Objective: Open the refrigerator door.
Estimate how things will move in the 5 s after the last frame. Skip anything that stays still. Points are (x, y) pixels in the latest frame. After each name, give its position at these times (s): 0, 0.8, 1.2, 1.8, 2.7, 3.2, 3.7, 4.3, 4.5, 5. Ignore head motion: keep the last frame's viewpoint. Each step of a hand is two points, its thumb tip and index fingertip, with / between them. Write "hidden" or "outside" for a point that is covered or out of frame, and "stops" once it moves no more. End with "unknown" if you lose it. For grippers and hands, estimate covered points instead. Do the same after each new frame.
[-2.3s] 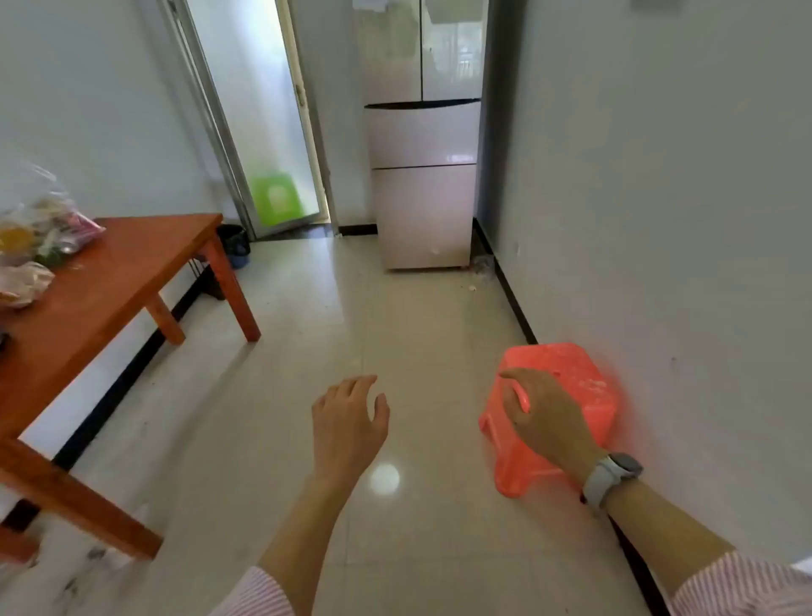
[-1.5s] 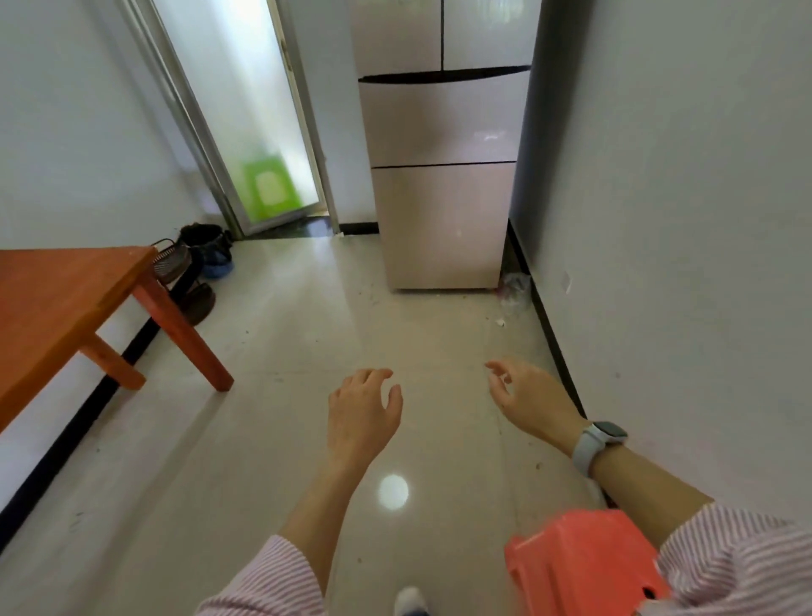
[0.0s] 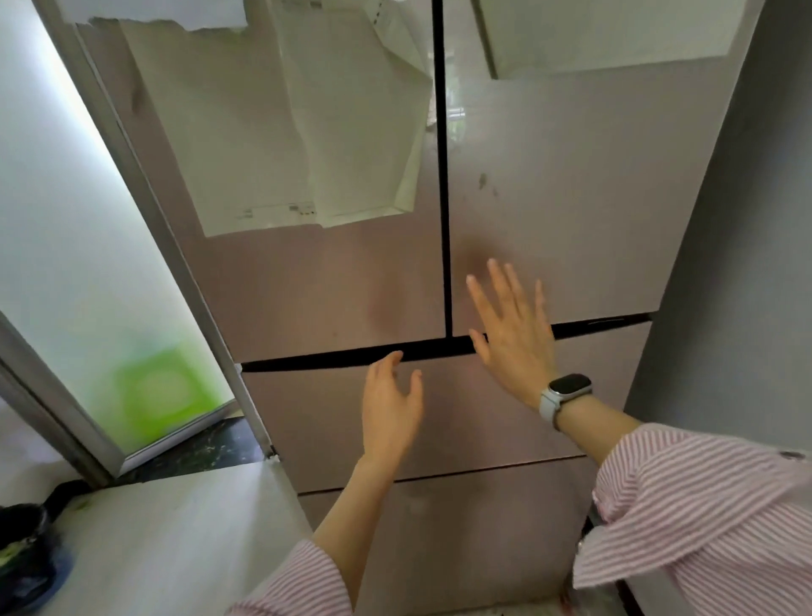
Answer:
pink refrigerator door with two paper sheets: (298, 178) (303, 189) (307, 200) (298, 217) (16, 249) outside outside stops
pink refrigerator door with one paper sheet: (577, 159) (577, 159) (577, 159) (577, 159) (577, 159) (577, 159) (577, 159) (616, 89) (644, 115) outside
left hand: (417, 369)/(400, 348) (407, 319)/(398, 338) (401, 341)/(395, 353) (365, 386)/(354, 387) (196, 474)/(80, 436) outside (265, 302)/(263, 261) (436, 250)/(416, 202) (580, 251)/(540, 157) outside
right hand: (476, 339)/(476, 280) (470, 331)/(472, 268) (479, 327)/(473, 269) (437, 341)/(447, 278) (302, 456)/(250, 412) (123, 415)/(121, 385) (387, 266)/(374, 248) (493, 251)/(488, 233) (589, 265)/(584, 243) outside

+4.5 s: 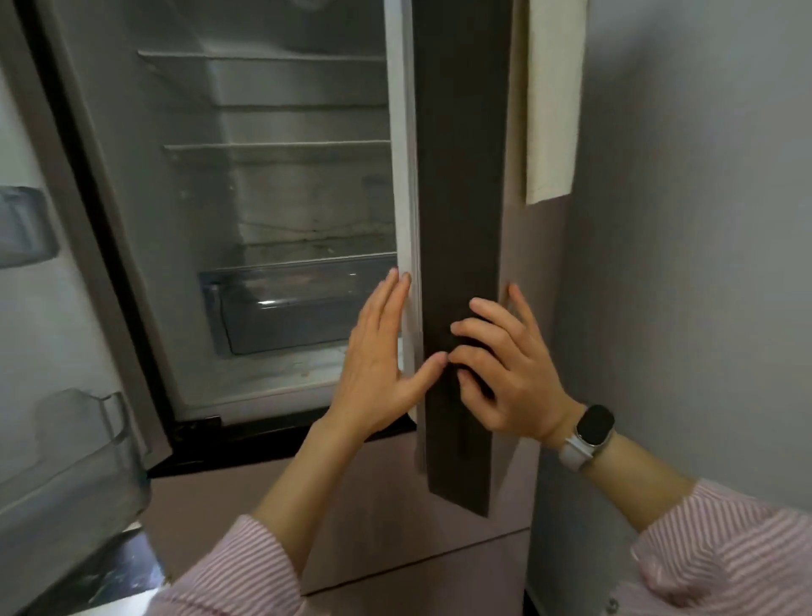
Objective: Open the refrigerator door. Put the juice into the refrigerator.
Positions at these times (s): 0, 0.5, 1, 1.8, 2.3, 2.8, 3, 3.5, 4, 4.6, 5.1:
pink refrigerator door with one paper sheet: (488, 241) (642, 208) (647, 177) hidden hidden hidden hidden hidden hidden hidden hidden
left hand: (447, 350)/(410, 273) (680, 362)/(671, 263) (759, 343)/(759, 246) outside unknown
right hand: (456, 361)/(449, 343) (737, 357)/(785, 291) (788, 339)/outside outside unknown

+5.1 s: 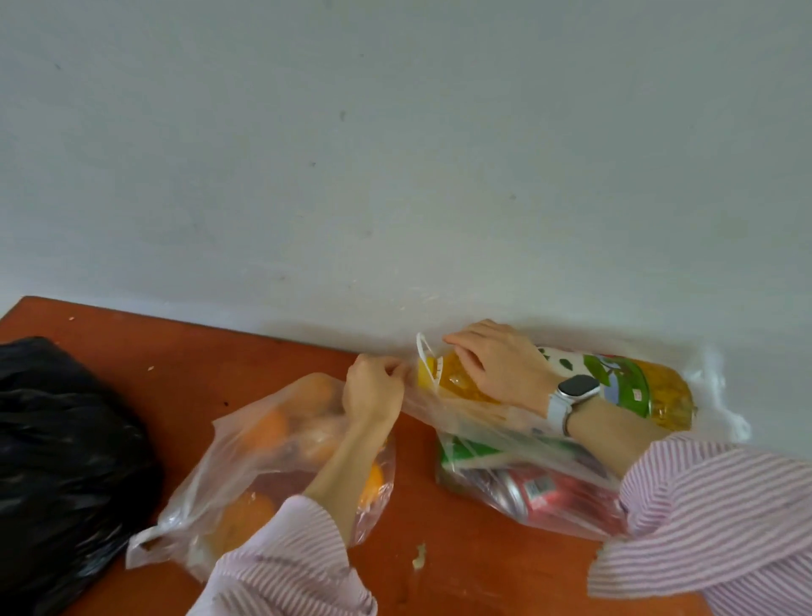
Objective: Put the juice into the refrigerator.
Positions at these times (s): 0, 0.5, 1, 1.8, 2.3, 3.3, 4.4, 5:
large orange juice bottle: (565, 385) (559, 380) (556, 382) (556, 386) (559, 391) (559, 391) (558, 387) (623, 365)
clear plastic bag with red print: (552, 438) (559, 447) (577, 460) (549, 441) (550, 448) (542, 453) (549, 469) (573, 467)
left hand: (401, 357)/(405, 360) (426, 418)/(418, 412) (594, 397)/(585, 362) (680, 445)/(678, 422) (695, 496)/(681, 465) (658, 443)/(636, 386) (432, 397)/(418, 386) (513, 368)/(492, 312)
right hand: (456, 343)/(442, 335) (498, 381)/(491, 349) (676, 405)/(665, 367) (693, 393)/(675, 387) (686, 419)/(660, 402) (697, 395)/(679, 369) (490, 423)/(492, 333) (592, 390)/(644, 282)

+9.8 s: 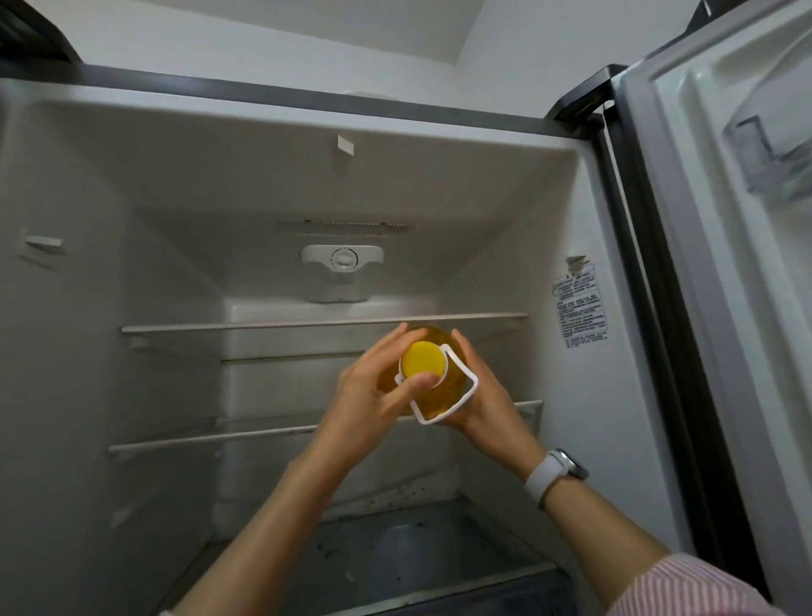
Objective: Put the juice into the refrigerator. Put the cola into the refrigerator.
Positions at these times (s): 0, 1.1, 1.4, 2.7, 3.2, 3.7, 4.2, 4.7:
large orange juice bottle: (425, 371) (451, 372) (467, 370) hidden hidden hidden hidden hidden
left hand: (438, 379)/(430, 327) (471, 379)/(462, 340) (471, 371)/(465, 334) unknown
right hand: (416, 412)/(446, 327) (505, 386)/(518, 346) (494, 389)/(505, 346) unknown

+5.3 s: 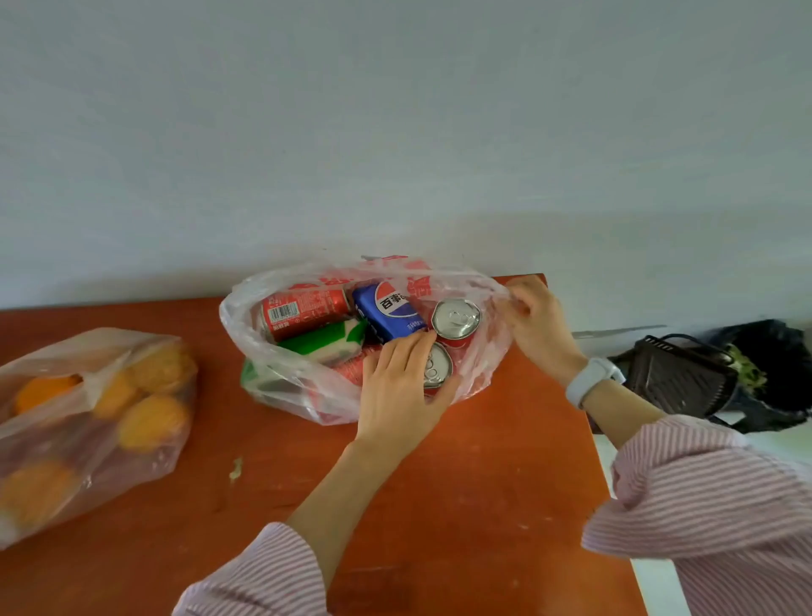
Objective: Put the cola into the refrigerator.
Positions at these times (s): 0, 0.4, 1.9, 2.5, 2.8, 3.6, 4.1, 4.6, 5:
red Coca-Cola can: (430, 368) (429, 368) outside hidden hidden hidden hidden hidden hidden
red Coca-Cola can: (455, 328) (455, 328) outside hidden hidden hidden hidden hidden hidden
left hand: (458, 374)/(431, 339) (460, 375)/(430, 331) outside unknown
right hand: (498, 297)/(502, 317) (488, 327)/(486, 283) outside unknown

